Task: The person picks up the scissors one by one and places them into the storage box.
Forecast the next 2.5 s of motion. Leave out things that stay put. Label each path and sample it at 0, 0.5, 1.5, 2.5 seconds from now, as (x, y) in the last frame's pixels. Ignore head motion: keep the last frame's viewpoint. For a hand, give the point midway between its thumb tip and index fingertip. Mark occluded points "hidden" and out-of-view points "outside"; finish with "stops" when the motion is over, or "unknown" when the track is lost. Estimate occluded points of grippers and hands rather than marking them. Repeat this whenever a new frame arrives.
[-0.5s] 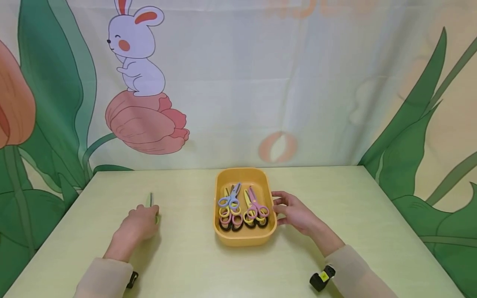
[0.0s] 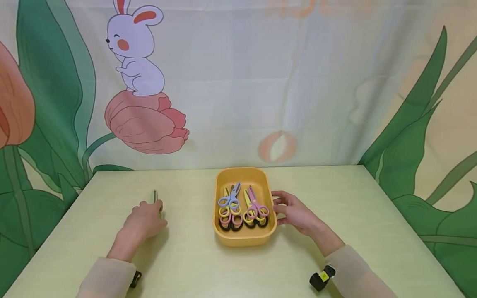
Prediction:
light green scissors: (155, 202) (166, 197) (191, 181) (230, 180)
left hand: (165, 208) (175, 205) (196, 192) (231, 194)

